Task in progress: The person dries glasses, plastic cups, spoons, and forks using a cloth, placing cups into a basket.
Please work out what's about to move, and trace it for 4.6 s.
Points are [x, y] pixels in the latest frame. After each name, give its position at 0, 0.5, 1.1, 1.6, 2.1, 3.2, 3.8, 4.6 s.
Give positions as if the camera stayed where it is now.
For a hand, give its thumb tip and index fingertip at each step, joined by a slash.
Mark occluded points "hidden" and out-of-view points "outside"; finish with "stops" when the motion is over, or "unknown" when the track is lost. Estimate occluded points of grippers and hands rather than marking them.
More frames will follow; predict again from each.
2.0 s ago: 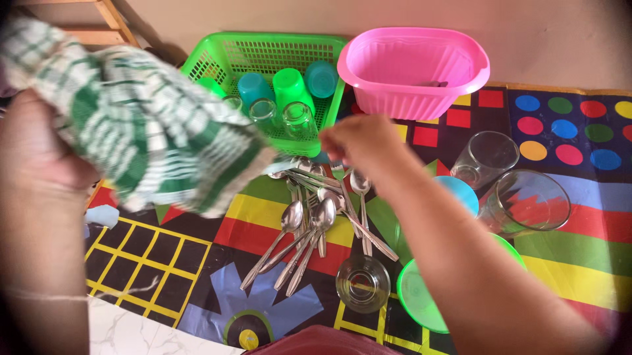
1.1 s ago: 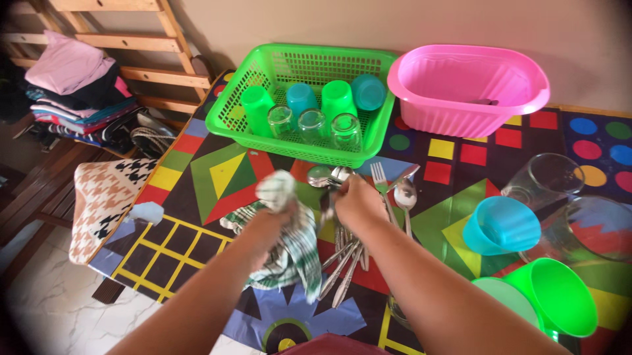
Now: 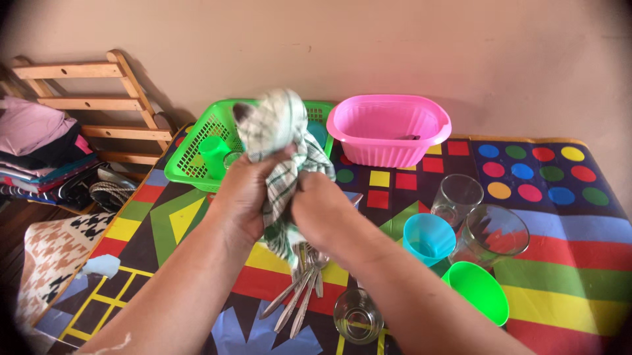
green and white checked cloth: [283, 163] [280, 165] [257, 158] [281, 182] [293, 203] [288, 151] [304, 159] [276, 148]
metal spoon: hidden hidden [287, 171] hidden hidden hidden [273, 100] [287, 140]
left hand: [274, 139]/[279, 137] [274, 139]/[288, 136] [258, 121]/[255, 112] [268, 156]/[280, 145] [272, 171]/[294, 151] [289, 125]/[296, 119] [282, 131]/[304, 138] [255, 115]/[281, 119]
right hand: [291, 187]/[280, 197] [296, 186]/[294, 216] [291, 187]/[293, 216] [354, 180]/[354, 177] [369, 180]/[366, 184] [313, 177]/[304, 196] [305, 170]/[298, 191] [302, 187]/[294, 206]

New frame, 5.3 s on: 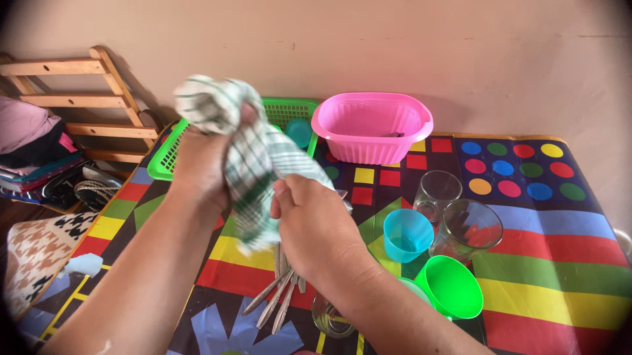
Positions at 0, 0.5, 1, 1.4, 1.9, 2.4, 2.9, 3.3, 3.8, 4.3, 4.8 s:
green and white checked cloth: [249, 158] [245, 168] [236, 157] [252, 186] [299, 142] [302, 196] [311, 232] [314, 236] [282, 191] [260, 160] [259, 155]
metal spoon: [276, 177] [272, 166] [269, 168] [286, 177] [278, 83] [314, 100] [319, 106] [310, 116] [344, 154] hidden hidden
left hand: [258, 113]/[256, 109] [249, 117]/[255, 121] [226, 103]/[236, 106] [259, 151]/[263, 137] [284, 146]/[294, 143] [301, 154]/[318, 149] [310, 166]/[330, 162] [306, 162]/[322, 164] [237, 153]/[259, 149] [247, 147]/[260, 144] [246, 132]/[261, 132]
right hand: [279, 188]/[282, 216] [293, 197]/[294, 227] [278, 202]/[280, 214] [304, 201]/[311, 227] [309, 169]/[298, 182] [307, 107]/[314, 131] [317, 116]/[302, 122] [308, 125]/[289, 127] [336, 138]/[326, 133] [299, 178]/[292, 198] [294, 178]/[290, 184]

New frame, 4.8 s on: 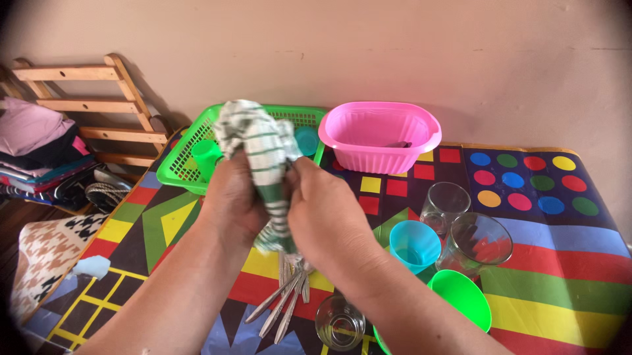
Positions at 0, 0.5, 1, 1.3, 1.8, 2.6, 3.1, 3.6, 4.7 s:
green and white checked cloth: [262, 158] [271, 157] [274, 167] [277, 218] [272, 150] [296, 165] [284, 147] [268, 147] [258, 171]
metal spoon: hidden hidden [302, 164] [330, 178] [313, 151] [284, 105] [270, 100] [297, 167] [311, 150]
left hand: [249, 134]/[264, 134] [261, 133]/[278, 134] [267, 136]/[273, 130] [266, 185]/[288, 164] [249, 123]/[259, 122] [290, 154]/[303, 143] [281, 130]/[291, 121] [264, 112]/[274, 114] [262, 120]/[272, 117]
right hand: [297, 181]/[292, 187] [303, 182]/[297, 191] [321, 169]/[315, 179] [356, 175]/[367, 187] [299, 177]/[292, 194] [307, 170]/[298, 180] [305, 168]/[300, 183] [303, 176]/[298, 198] [321, 165]/[323, 182]

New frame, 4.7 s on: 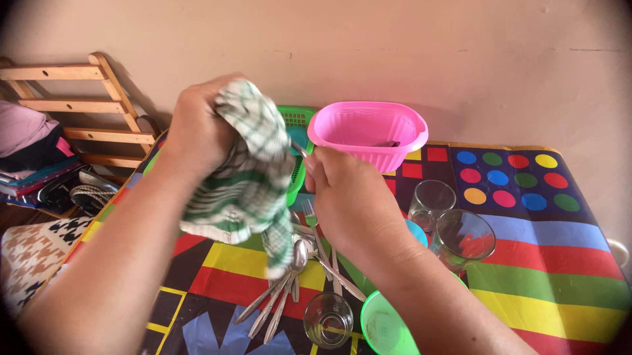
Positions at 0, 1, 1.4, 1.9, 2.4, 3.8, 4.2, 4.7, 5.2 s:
green and white checked cloth: [249, 173] [294, 190] [316, 216] [329, 216] [343, 197] [263, 250] [249, 200] [261, 291] [285, 243]
metal spoon: [301, 152] [303, 112] [347, 113] [359, 120] [390, 134] hidden hidden hidden hidden
blue plastic cup: [417, 235] [417, 235] [417, 235] [417, 235] [417, 235] [399, 232] [310, 240] [300, 246] [284, 177]
left hand: [252, 122]/[262, 119] [303, 156]/[313, 143] [319, 193]/[335, 187] [333, 166]/[346, 169] [347, 135]/[357, 145] [239, 214]/[254, 210] [229, 168]/[230, 158] [273, 267]/[294, 232] [307, 203]/[301, 168]
right hand: [312, 167]/[314, 184] [319, 115]/[314, 143] [355, 94]/[347, 121] [340, 141]/[326, 149] [356, 134]/[342, 139] [400, 260]/[397, 264] [319, 207]/[334, 202] [316, 194]/[292, 205] [282, 135]/[285, 126]

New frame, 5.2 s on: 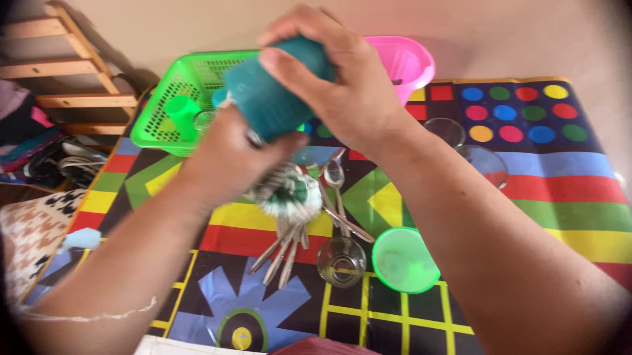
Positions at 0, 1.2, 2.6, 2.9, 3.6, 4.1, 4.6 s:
green and white checked cloth: [286, 189] [269, 223] [295, 130] [305, 138] [222, 207] [237, 203] [269, 242]
blue plastic cup: [278, 89] [311, 138] [346, 104] [361, 94] [307, 148] [304, 159] [310, 155]
left hand: [305, 145]/[297, 107] [317, 173]/[299, 143] [288, 130]/[315, 108] [248, 77]/[328, 101] [243, 173]/[263, 126] [259, 170]/[265, 120] [298, 190]/[304, 166]
right hand: [272, 60]/[274, 53] [336, 96]/[332, 109] [329, 89]/[374, 72] [325, 92]/[341, 80] [314, 85]/[274, 108] [278, 113]/[287, 86] [292, 147]/[305, 129]

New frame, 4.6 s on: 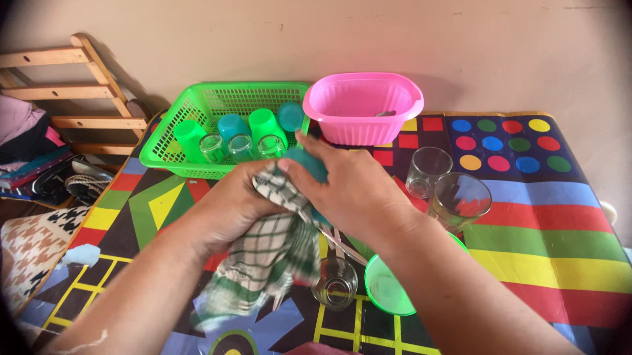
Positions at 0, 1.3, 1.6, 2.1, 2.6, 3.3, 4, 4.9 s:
green and white checked cloth: [267, 251] [293, 229] [279, 246] [268, 236] [265, 240] [278, 201] [278, 269] [258, 183]
blue plastic cup: [308, 173] [295, 158] [279, 144] [287, 148] [290, 154] [316, 178] [287, 200] [315, 189]
left hand: [296, 204]/[302, 183] [304, 206]/[305, 175] [271, 164]/[265, 140] [252, 142]/[263, 143] [251, 144]/[268, 145] [308, 220]/[292, 187] [309, 246]/[309, 218] [324, 229]/[318, 200]
right hand: [292, 165]/[304, 149] [324, 109]/[313, 122] [308, 99]/[304, 128] [279, 160]/[285, 119] [283, 161]/[295, 133] [326, 126]/[303, 168] [291, 164]/[300, 172] [312, 137]/[308, 169]

